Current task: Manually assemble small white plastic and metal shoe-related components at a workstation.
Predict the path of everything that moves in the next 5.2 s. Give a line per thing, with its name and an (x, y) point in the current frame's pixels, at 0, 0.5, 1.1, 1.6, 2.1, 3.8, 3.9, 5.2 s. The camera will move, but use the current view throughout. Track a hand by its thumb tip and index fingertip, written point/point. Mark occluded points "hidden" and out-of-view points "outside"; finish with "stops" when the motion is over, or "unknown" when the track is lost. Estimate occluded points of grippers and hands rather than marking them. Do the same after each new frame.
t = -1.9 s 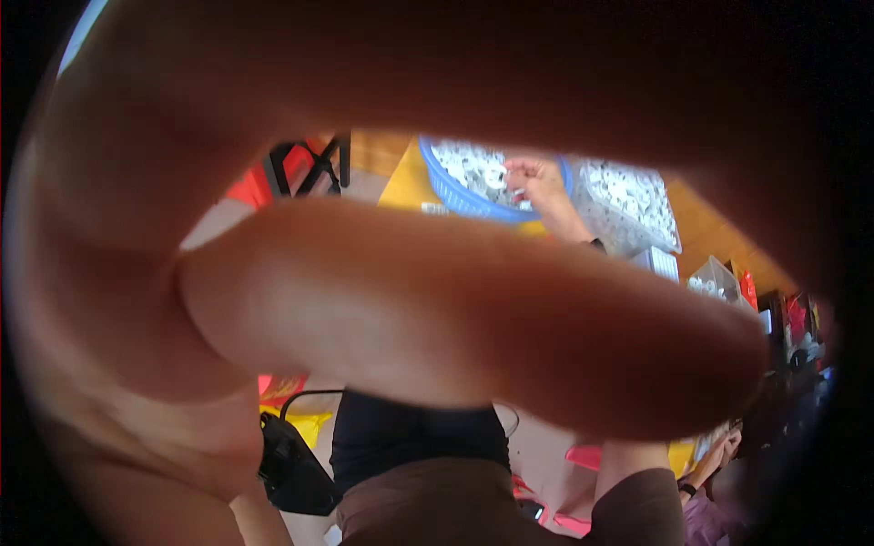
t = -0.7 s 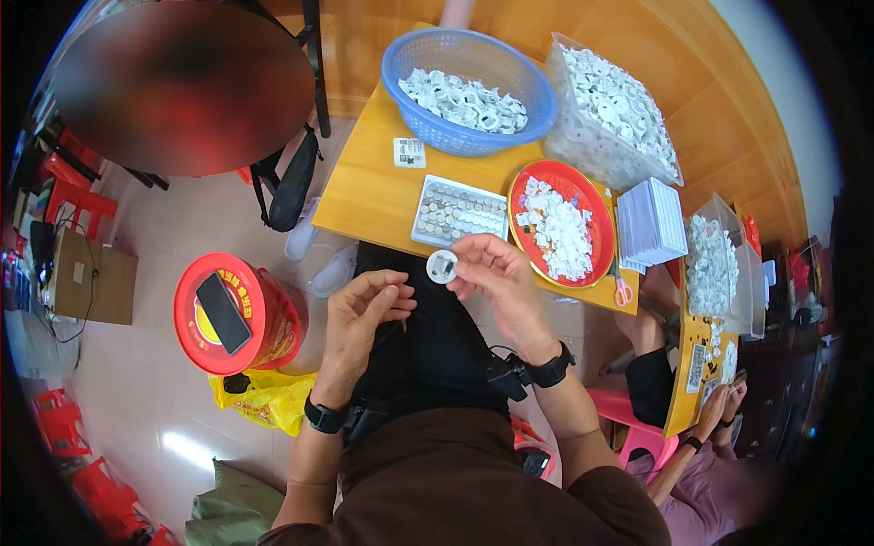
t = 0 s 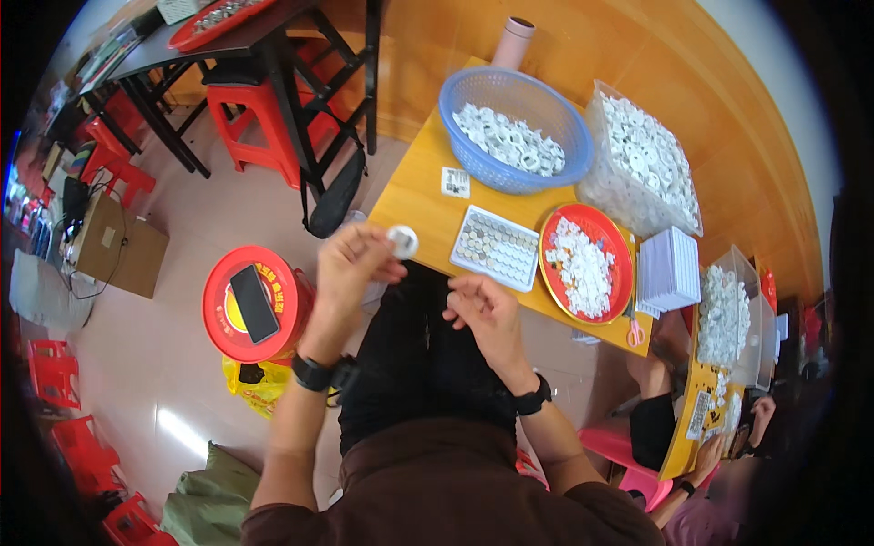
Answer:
white round plastic housing: (402, 242) (259, 6) hidden hidden hidden hidden hidden hidden
white round plastic housing: hidden hidden hidden hidden (499, 127) (469, 309) (467, 307) (459, 302)
silver button battery: hidden hidden hidden hidden hidden hidden (501, 248) (463, 302)
left hand: (389, 240)/(387, 234) (246, 4)/(250, 7) (330, 59)/(333, 50) (443, 301)/(448, 292) (424, 302)/(429, 296) (460, 304)/(473, 299) (456, 301)/(469, 295) (451, 304)/(458, 292)
right hand: (453, 299)/(452, 288) (455, 357)/(452, 353) (499, 321)/(497, 316) (523, 131)/(511, 123) (504, 133)/(502, 126) (505, 258)/(507, 253) (504, 252)/(506, 247) (468, 306)/(470, 298)

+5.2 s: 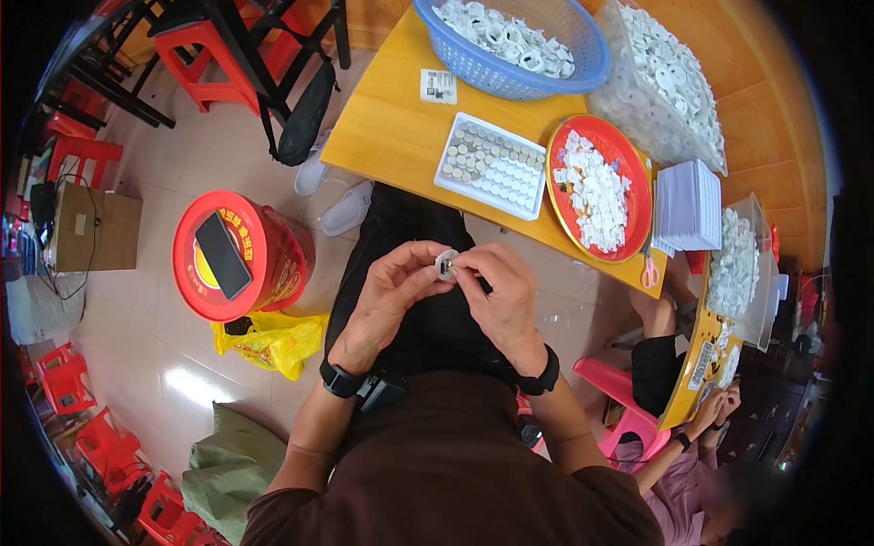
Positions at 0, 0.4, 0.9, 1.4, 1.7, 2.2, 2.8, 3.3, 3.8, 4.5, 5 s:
white round plastic housing: (447, 265) (449, 270) (458, 260) (461, 275) (450, 273) (436, 262) (450, 276) (472, 277) (502, 279) (514, 277) (512, 276)
silver button battery: hidden hidden hidden hidden hidden (463, 222) (457, 276) (473, 278) (504, 280) hidden hidden
left hand: (434, 269)/(445, 249) (436, 271)/(448, 253) (444, 264)/(457, 248) (442, 276)/(456, 259) (432, 273)/(446, 258) (419, 264)/(434, 249) (438, 277)/(449, 261) (462, 278)/(472, 264) (494, 282)/(503, 265) (504, 275)/(515, 264) (498, 272)/(510, 261)
right hand: (460, 269)/(463, 260) (460, 273)/(464, 264) (484, 254)/(486, 249) (503, 174)/(503, 170) (494, 173)/(494, 169) (480, 224)/(480, 216) (469, 278)/(466, 269) (482, 279)/(483, 272) (505, 279)/(509, 274) (516, 272)/(526, 258) (608, 215)/(613, 203)

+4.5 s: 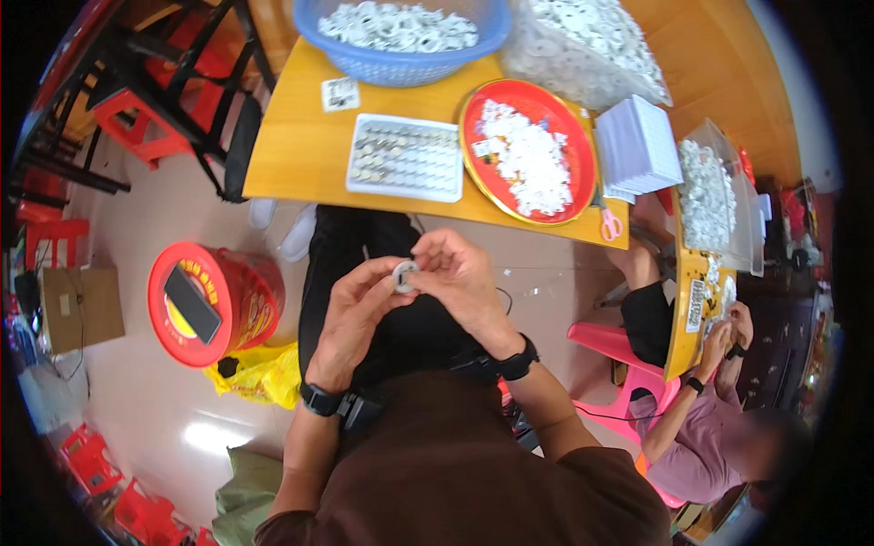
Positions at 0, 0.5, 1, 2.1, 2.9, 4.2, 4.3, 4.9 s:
white round plastic housing: (406, 276) (402, 276) (394, 267) (362, 275) (352, 291) (362, 287) (360, 287) (349, 289)
small white plastic cover: hidden hidden (499, 166) (497, 176) (355, 290) (363, 287) (362, 287) hidden
left hand: (391, 277)/(406, 262) (383, 275)/(398, 260) (375, 268)/(390, 254) (343, 276)/(360, 261) (336, 292)/(352, 275) (354, 284)/(361, 277) (350, 285)/(358, 275) (349, 286)/(352, 279)
right hand: (408, 271)/(417, 253) (520, 180)/(521, 166) (512, 171)/(505, 161) (503, 176)/(499, 165) (368, 291)/(361, 282) (379, 289)/(377, 276) (373, 291)/(372, 279) (355, 288)/(361, 285)

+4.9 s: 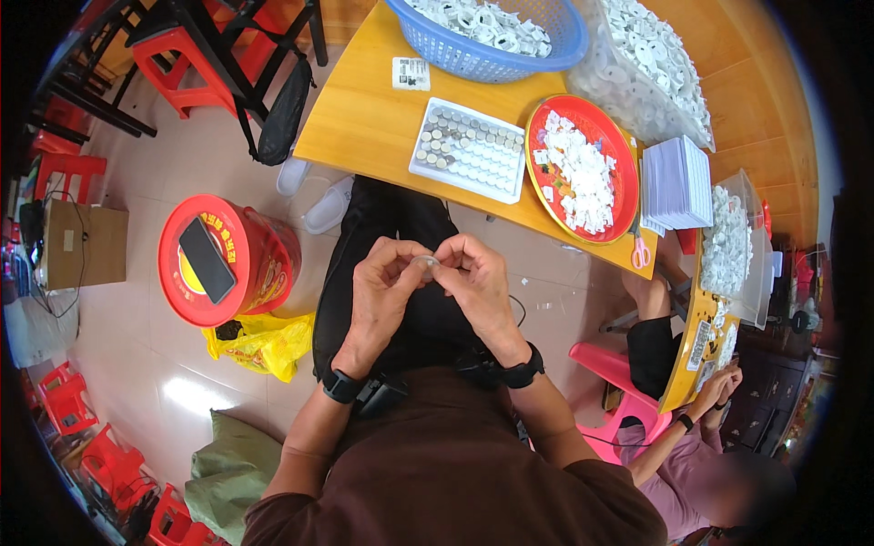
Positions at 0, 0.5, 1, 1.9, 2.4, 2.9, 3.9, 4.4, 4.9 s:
white round plastic housing: (426, 266) (430, 266) (443, 262) (458, 260) (449, 247) (451, 219) (438, 223) (410, 235) (430, 232)
left hand: (426, 263)/(430, 257) (430, 262)/(432, 257) (437, 274)/(442, 251) (446, 272)/(457, 250) (438, 255)/(446, 231) (444, 224)/(448, 206) (427, 227)/(435, 211) (400, 236)/(407, 223) (415, 238)/(425, 214)
right hand: (432, 267)/(439, 264) (434, 264)/(440, 265) (447, 267)/(445, 249) (459, 267)/(457, 251) (453, 255)/(451, 239) (456, 226)/(455, 212) (444, 228)/(446, 215) (416, 242)/(416, 227) (435, 239)/(436, 223)

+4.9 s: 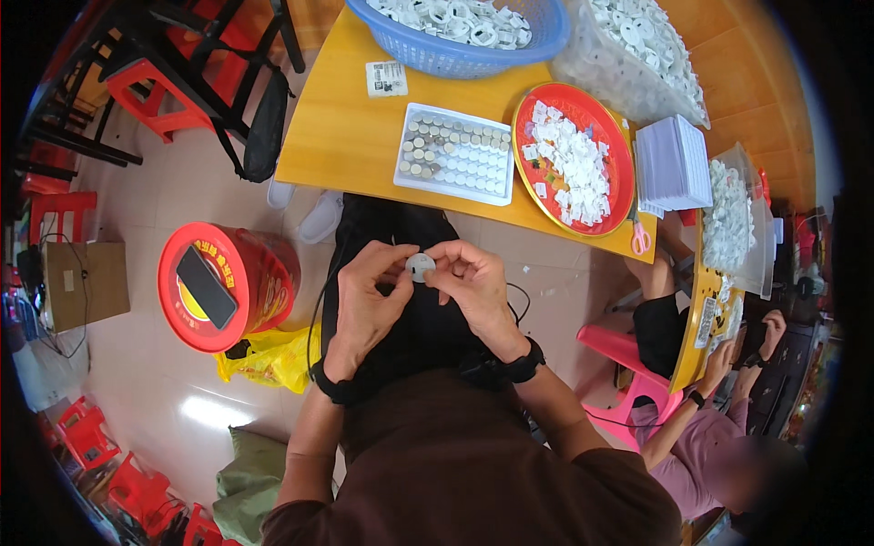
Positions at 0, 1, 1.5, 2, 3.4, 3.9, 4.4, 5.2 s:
white round plastic housing: (421, 266) (425, 273) (423, 280) (421, 273) (651, 194) (728, 53) hidden hidden
left hand: (406, 274)/(414, 249) (412, 271)/(424, 255) (409, 288)/(422, 266) (407, 282)/(419, 255) (422, 259)/(409, 210) (417, 262)/(408, 221) (406, 256)/(399, 219) unknown
right hand: (426, 273)/(426, 256) (432, 270)/(430, 260) (427, 277)/(425, 268) (425, 272)/(425, 261) (664, 204)/(663, 192) (732, 53)/(729, 48) (709, 35)/(703, 29) (553, 162)/(548, 156)

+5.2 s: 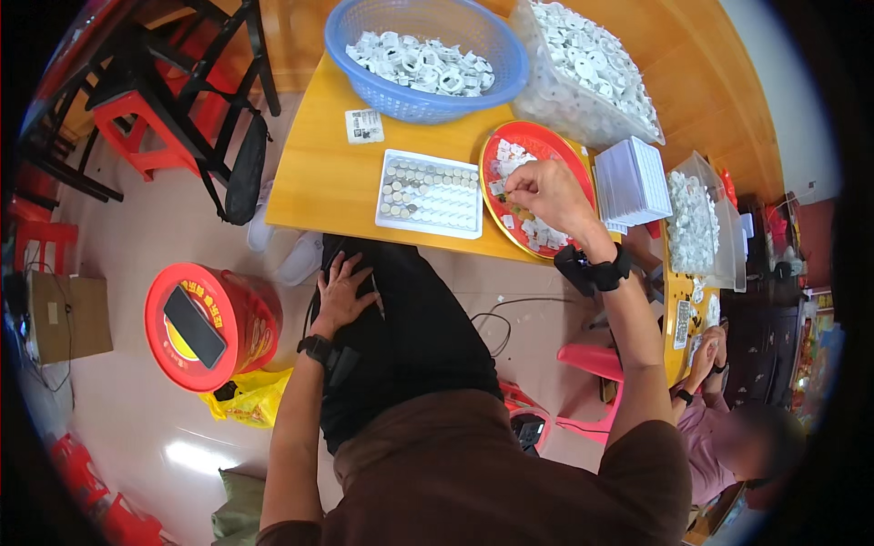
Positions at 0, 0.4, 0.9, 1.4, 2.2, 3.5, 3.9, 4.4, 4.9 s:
white round plastic housing: hidden hidden hidden hidden hidden hidden (453, 61) (387, 337) (405, 332)
right hand: (517, 195)/(512, 191) (528, 202)/(526, 197) (551, 282)/(549, 275) (552, 307)/(551, 302) (560, 324)/(560, 318) (461, 70)/(455, 57) (455, 61)/(451, 54) (402, 327)/(387, 318) (419, 325)/(416, 320)

